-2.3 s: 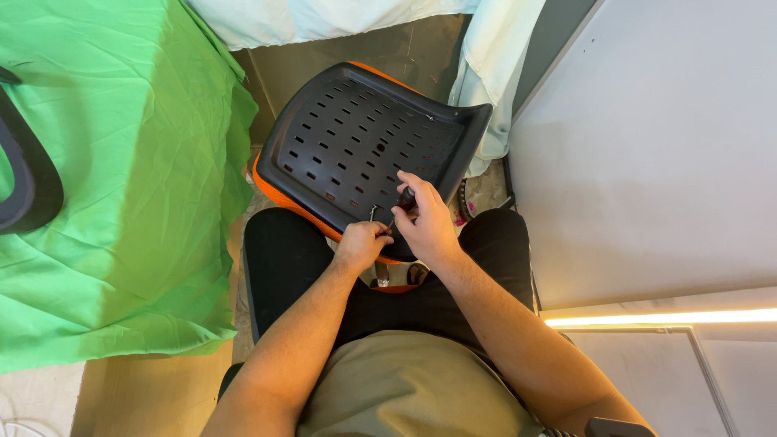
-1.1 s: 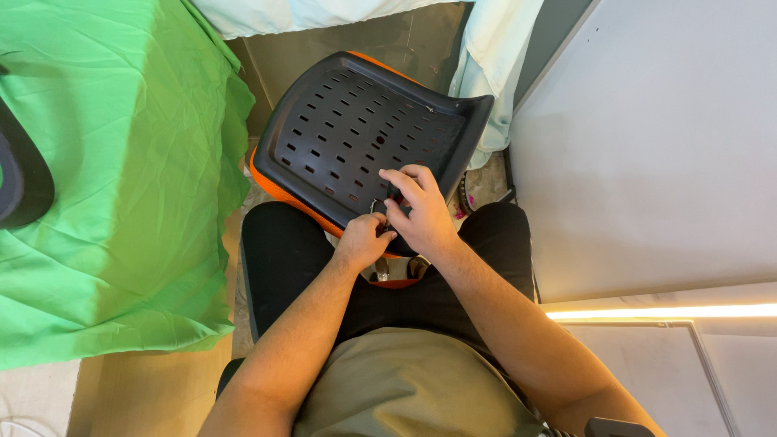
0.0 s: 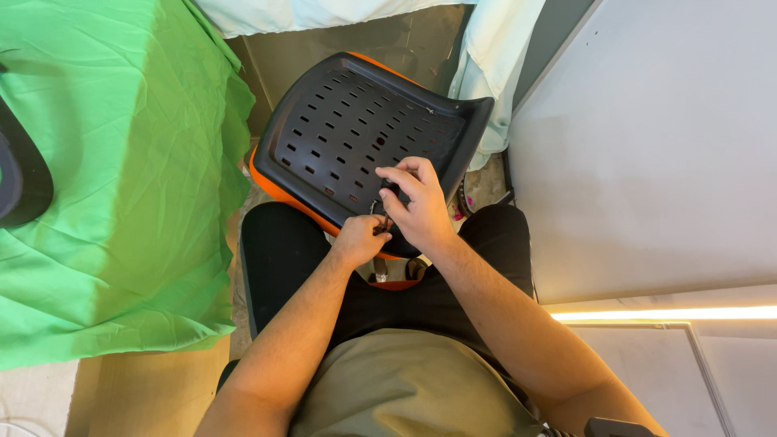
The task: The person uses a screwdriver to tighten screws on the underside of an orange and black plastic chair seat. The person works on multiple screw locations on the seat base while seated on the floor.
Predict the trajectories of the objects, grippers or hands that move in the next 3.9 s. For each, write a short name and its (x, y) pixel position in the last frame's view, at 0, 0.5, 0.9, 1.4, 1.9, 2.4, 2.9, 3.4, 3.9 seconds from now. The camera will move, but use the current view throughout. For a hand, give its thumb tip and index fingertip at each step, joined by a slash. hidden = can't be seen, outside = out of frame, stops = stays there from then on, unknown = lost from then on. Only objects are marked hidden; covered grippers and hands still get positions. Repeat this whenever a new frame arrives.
dark-handled screwdriver: (390, 195) (385, 193) (384, 195) (387, 195) (386, 195) (388, 195) (384, 193) (429, 192) (409, 207)
small metal hex key: (373, 208) (372, 208) (372, 208) (371, 208) (372, 207) (372, 208) (373, 208) (364, 214) (356, 220)
left hand: (392, 235)/(390, 224) (390, 235)/(383, 230) (389, 235)/(384, 230) (388, 234)/(389, 229) (388, 234)/(381, 229) (390, 233)/(391, 225) (389, 232)/(379, 232) (374, 208)/(381, 206) (342, 205)/(350, 203)
right hand: (386, 192)/(380, 173) (394, 187)/(380, 163) (392, 188)/(376, 168) (385, 192)/(379, 177) (393, 188)/(377, 166) (385, 192)/(380, 173) (381, 199)/(374, 164) (430, 193)/(440, 177) (413, 203)/(423, 188)

